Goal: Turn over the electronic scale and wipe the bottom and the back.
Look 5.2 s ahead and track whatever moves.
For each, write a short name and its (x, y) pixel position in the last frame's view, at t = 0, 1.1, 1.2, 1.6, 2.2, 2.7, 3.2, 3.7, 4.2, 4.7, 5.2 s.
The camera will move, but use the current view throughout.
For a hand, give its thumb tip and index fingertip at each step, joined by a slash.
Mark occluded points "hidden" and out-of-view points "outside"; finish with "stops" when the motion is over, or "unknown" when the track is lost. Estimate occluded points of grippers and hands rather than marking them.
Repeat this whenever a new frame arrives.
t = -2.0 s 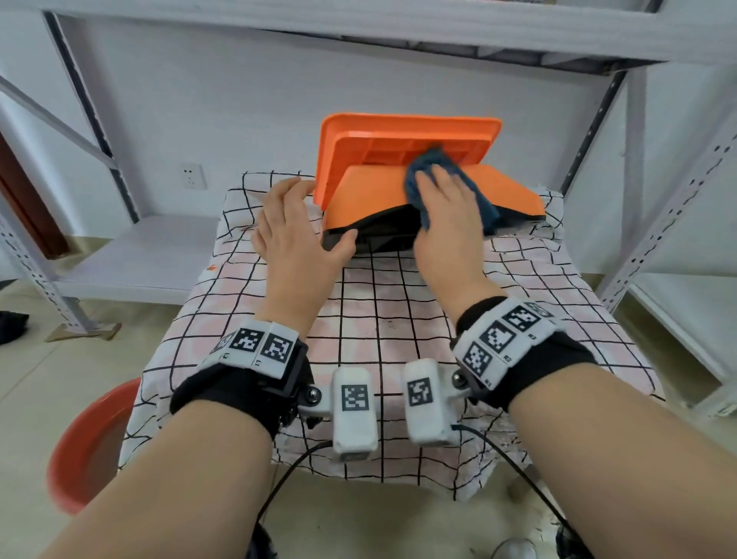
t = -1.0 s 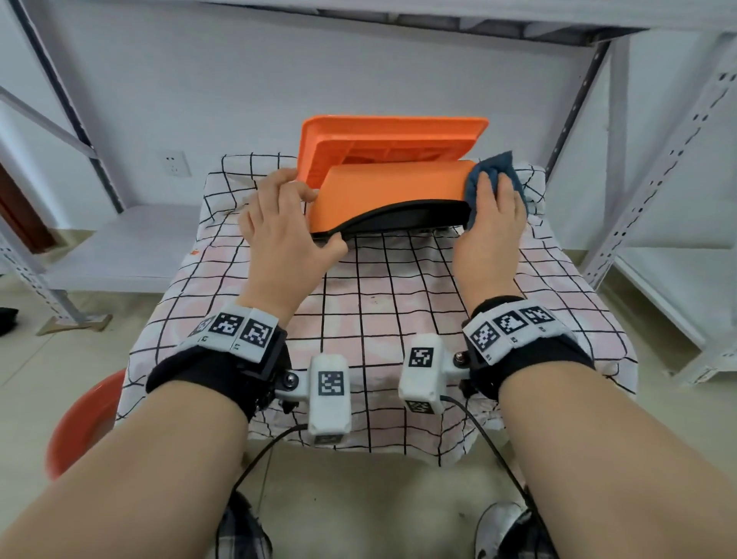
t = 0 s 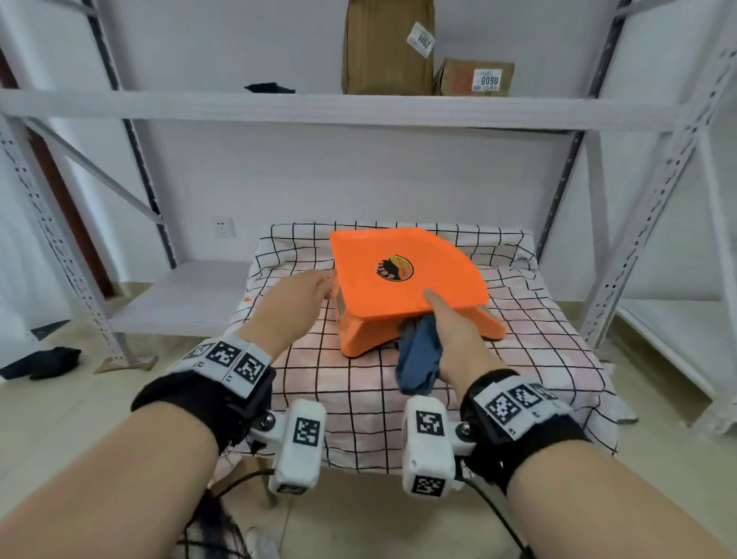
orange electronic scale: (408, 287) (389, 275) (397, 282) (392, 285) (406, 283) (406, 283) (406, 283) (406, 283) (404, 284) (410, 256) (404, 243)
dark blue cloth: (418, 353) (478, 286) (488, 301) (519, 319) (406, 287) (363, 311) (331, 294) (308, 295) (443, 321) (467, 275) (461, 265)
left hand: (323, 276)/(324, 296) (371, 290)/(363, 281) (370, 287)/(363, 282) (305, 265)/(300, 279) (319, 275)/(303, 267) (278, 266)/(287, 266) (289, 266)/(302, 276) (280, 257)/(306, 287) (332, 300)/(330, 280) (357, 227)/(348, 212) (394, 288)/(353, 240)
right hand: (423, 290)/(423, 311) (451, 246)/(455, 249) (464, 254)/(469, 261) (445, 279)/(456, 285) (390, 284)/(384, 282) (326, 272)/(312, 277) (324, 293)/(309, 293) (310, 317)/(295, 309) (430, 293)/(432, 273) (464, 224)/(456, 212) (451, 201)/(448, 191)

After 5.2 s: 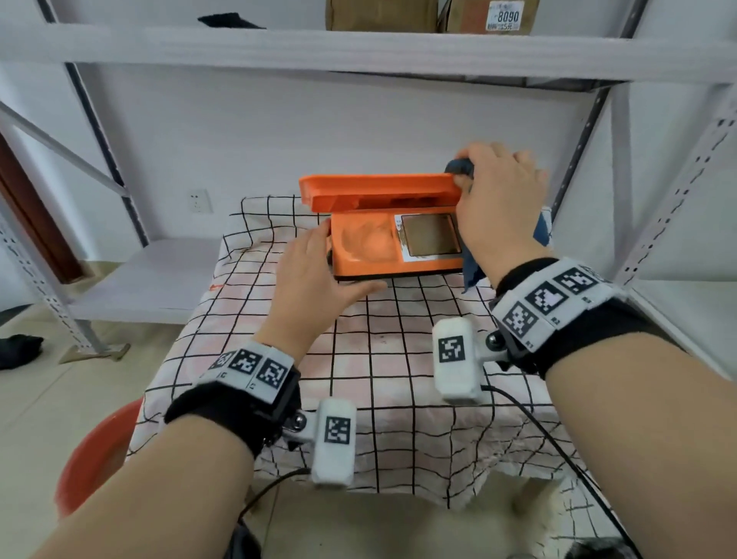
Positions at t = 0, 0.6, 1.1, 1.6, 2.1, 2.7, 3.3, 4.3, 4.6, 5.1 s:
orange electronic scale: (401, 224) (443, 248) (418, 249) (421, 225) (430, 235) (424, 229) (431, 229) (429, 216) (429, 217) (429, 222)
dark blue cloth: (473, 254) (527, 309) (525, 288) (487, 321) (515, 281) (497, 228) (517, 239) (515, 236) (502, 249) (499, 229)
left hand: (387, 283)/(336, 220) (390, 280)/(345, 224) (378, 303)/(327, 228) (386, 280)/(334, 211) (401, 293)/(348, 221) (396, 290)/(344, 220) (403, 291)/(350, 220) (408, 275)/(349, 208) (406, 277)/(349, 210) (407, 283)/(352, 213)
right hand: (463, 169)/(460, 156) (551, 257)/(558, 253) (534, 234)/(566, 223) (512, 257)/(503, 273) (513, 246)/(499, 232) (499, 257)/(473, 229) (529, 258)/(517, 227) (496, 264)/(494, 237) (500, 274)/(511, 227) (472, 253)/(470, 224)

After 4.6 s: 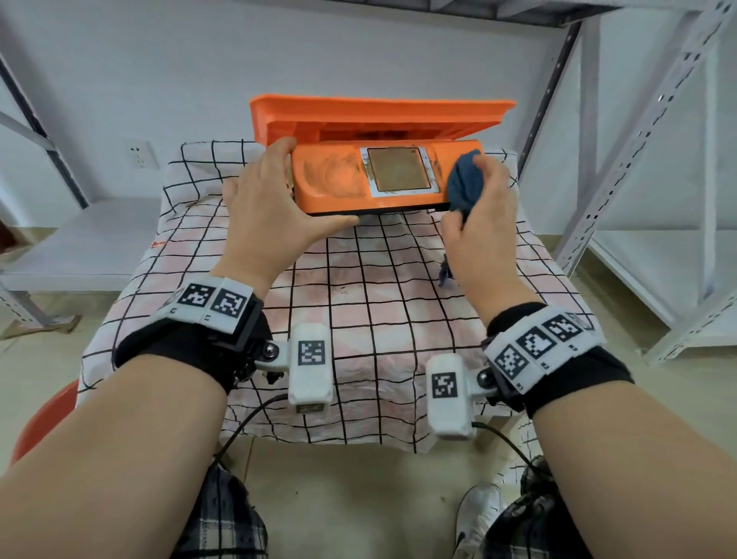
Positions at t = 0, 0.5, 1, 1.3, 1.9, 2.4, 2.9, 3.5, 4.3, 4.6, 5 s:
orange electronic scale: (386, 153) (386, 159) (392, 159) (393, 165) (391, 167) (392, 167) (390, 171) (388, 173) (389, 157) (385, 153) (387, 165)
dark blue cloth: (463, 187) (460, 165) (440, 161) (455, 179) (392, 173) (378, 175) (368, 187) (389, 184) (433, 181) (419, 181) (392, 193)
left hand: (360, 217)/(295, 146) (362, 225)/(299, 149) (368, 227)/(304, 150) (365, 232)/(306, 155) (364, 233)/(306, 159) (364, 233)/(302, 158) (358, 237)/(299, 161) (355, 238)/(300, 161) (362, 221)/(295, 141) (357, 216)/(285, 147) (371, 225)/(301, 154)
right hand: (461, 215)/(473, 162) (432, 191)/(430, 162) (430, 184)/(419, 156) (456, 181)/(456, 154) (410, 184)/(397, 163) (396, 183)/(377, 168) (392, 194)/(372, 190) (383, 210)/(367, 176) (424, 213)/(427, 171) (396, 217)/(387, 174) (385, 227)/(368, 191)

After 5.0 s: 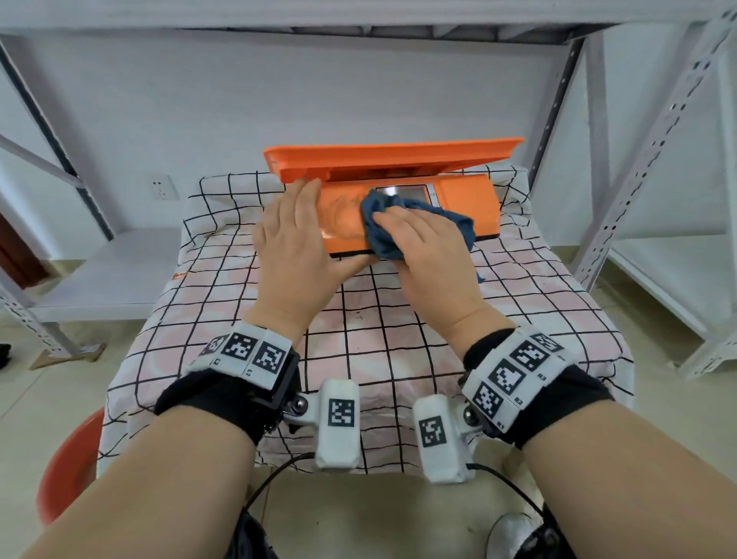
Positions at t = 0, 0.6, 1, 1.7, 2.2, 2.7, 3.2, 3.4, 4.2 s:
dark blue cloth: (403, 219) (467, 177) (464, 180) (454, 207) (403, 197) (460, 220) (473, 214) (445, 193) (489, 205)
left hand: (384, 252)/(313, 186) (380, 238)/(315, 180) (389, 240)/(319, 171) (387, 240)/(312, 168) (384, 249)/(315, 183) (381, 247)/(312, 183) (391, 260)/(326, 193) (389, 250)/(322, 182) (397, 253)/(333, 182)
right hand: (398, 252)/(379, 218) (441, 201)/(435, 167) (450, 196)/(438, 169) (450, 227)/(438, 208) (384, 208)/(371, 186) (469, 206)/(465, 185) (482, 201)/(471, 178) (433, 213)/(423, 185) (491, 211)/(483, 182)

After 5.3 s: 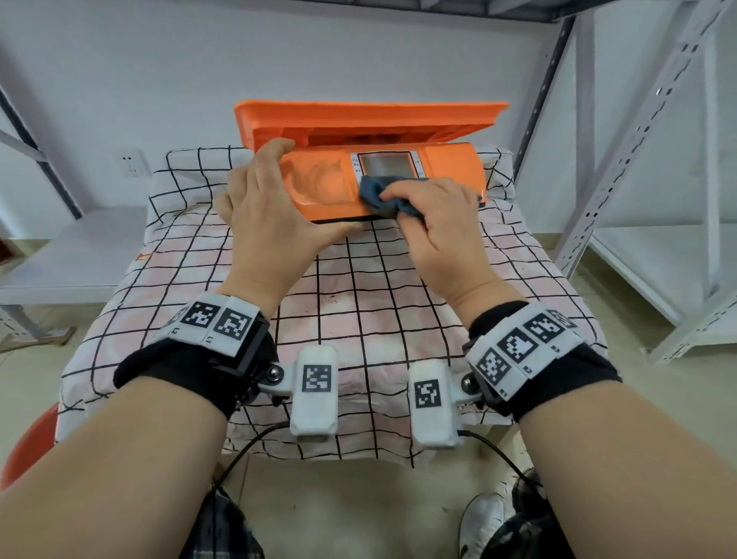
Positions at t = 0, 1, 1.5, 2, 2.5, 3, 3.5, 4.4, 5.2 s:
orange electronic scale: (374, 159) (378, 163) (384, 167) (377, 151) (379, 157) (382, 160) (370, 168) (392, 183) (378, 157)
dark blue cloth: (389, 197) (458, 171) (460, 189) (455, 178) (410, 182) (423, 186) (404, 191) (381, 200) (321, 191)
left hand: (367, 225)/(290, 146) (369, 229)/(298, 149) (375, 234)/(309, 152) (376, 219)/(301, 137) (381, 222)/(302, 146) (281, 144)/(230, 114) (275, 132)/(256, 119) (308, 145)/(284, 135) (306, 240)/(283, 171)
right hand: (407, 212)/(386, 195) (464, 171)/(453, 147) (466, 183)/(459, 159) (462, 190)/(455, 157) (389, 215)/(387, 168) (415, 220)/(406, 164) (393, 225)/(382, 163) (361, 200)/(363, 158) (327, 222)/(313, 185)

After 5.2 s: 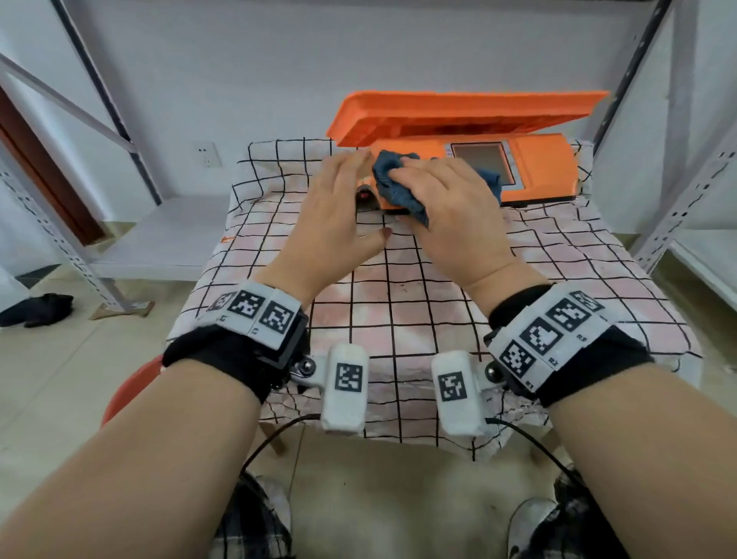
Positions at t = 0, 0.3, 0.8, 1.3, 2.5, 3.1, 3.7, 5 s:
orange electronic scale: (466, 148) (467, 152) (466, 172) (478, 175) (440, 218) (476, 179) (476, 190) (472, 195)
dark blue cloth: (405, 181) (407, 189) (410, 212) (434, 216) (408, 309) (520, 197) (551, 192) (589, 208)
left hand: (387, 229)/(368, 162) (404, 221)/(372, 157) (368, 205)/(398, 223) (403, 188)/(424, 209) (356, 242)/(348, 219) (400, 132)/(389, 142) (404, 141)/(391, 152) (390, 153)/(380, 161)
right hand: (407, 212)/(398, 175) (409, 218)/(398, 182) (414, 234)/(396, 204) (432, 241)/(423, 203) (416, 313)/(394, 304) (535, 167)/(539, 149) (534, 204)/(529, 174) (602, 188)/(640, 159)

